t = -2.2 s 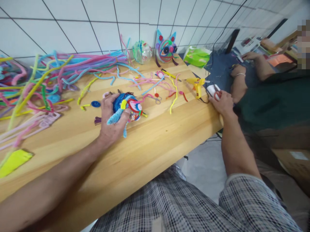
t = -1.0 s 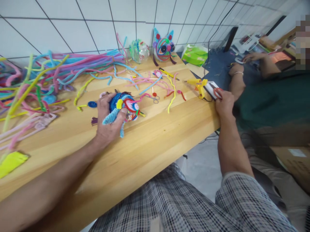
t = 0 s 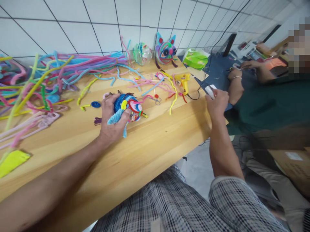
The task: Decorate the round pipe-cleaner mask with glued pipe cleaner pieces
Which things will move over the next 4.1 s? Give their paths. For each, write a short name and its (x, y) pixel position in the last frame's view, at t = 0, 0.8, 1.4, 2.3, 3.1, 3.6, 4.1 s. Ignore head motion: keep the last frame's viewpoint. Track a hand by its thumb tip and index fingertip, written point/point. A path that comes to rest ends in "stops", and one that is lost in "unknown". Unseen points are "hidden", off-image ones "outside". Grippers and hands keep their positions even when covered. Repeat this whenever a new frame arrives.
left hand: (129, 110)/(120, 97) (129, 110)/(122, 97) (130, 111)/(124, 95) (129, 108)/(125, 96) (125, 108)/(125, 94) (126, 108)/(127, 96) (123, 109)/(125, 93)
right hand: (206, 96)/(207, 91) (207, 100)/(206, 95) (139, 112)/(134, 98) (155, 80)/(154, 84) (131, 108)/(122, 109) (129, 112)/(122, 112) (130, 121)/(121, 107)

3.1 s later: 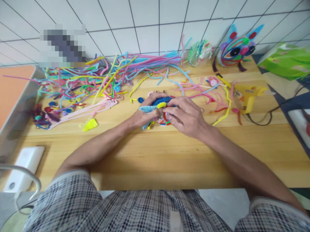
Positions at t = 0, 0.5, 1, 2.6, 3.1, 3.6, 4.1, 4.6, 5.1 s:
left hand: (164, 113)/(167, 98) (164, 113)/(169, 100) (162, 112)/(168, 97) (155, 110)/(158, 93) (155, 113)/(159, 94) (155, 124)/(158, 107) (157, 124)/(157, 103) (157, 123)/(155, 110) (156, 125)/(155, 111)
right hand: (169, 114)/(161, 113) (166, 116)/(160, 114) (164, 126)/(161, 111) (156, 119)/(170, 96) (165, 123)/(169, 100) (165, 122)/(169, 102) (167, 123)/(169, 105) (164, 124)/(167, 109) (164, 124)/(165, 108)

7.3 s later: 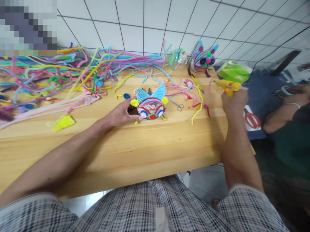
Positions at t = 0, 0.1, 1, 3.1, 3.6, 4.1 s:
yellow hot glue gun: (229, 87) (227, 89) hidden (126, 110) (121, 111) (123, 111)
left hand: (146, 120)/(146, 105) (146, 120)/(146, 105) (150, 122)/(153, 102) (153, 123)/(154, 102) (153, 122)/(154, 104) (154, 122)/(153, 106)

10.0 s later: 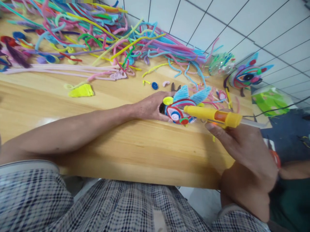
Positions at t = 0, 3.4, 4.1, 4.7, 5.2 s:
yellow hot glue gun: (215, 116) (223, 122) (225, 123) (226, 122) (222, 121)
right hand: (204, 121)/(217, 134) (213, 124)/(211, 129) (214, 125)/(213, 130) (215, 124)/(214, 128) (212, 126)/(212, 129)

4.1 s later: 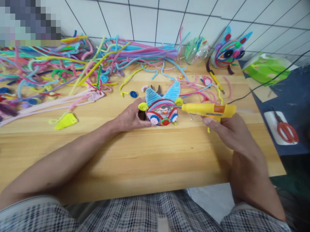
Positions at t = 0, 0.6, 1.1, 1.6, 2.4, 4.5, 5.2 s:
yellow hot glue gun: (211, 111) (210, 110) (206, 110) (274, 80) (247, 95) (267, 90) (264, 109)
left hand: (158, 131)/(158, 110) (157, 132)/(158, 109) (158, 129)/(158, 109) (156, 125)/(154, 107) (158, 125)/(155, 107) (145, 123)/(142, 78) (248, 110)/(257, 115)
right hand: (198, 117)/(203, 121) (197, 116)/(202, 120) (194, 119)/(200, 121) (251, 87)/(253, 90) (260, 96)/(273, 88) (254, 94)/(250, 100) (249, 111)/(244, 120)

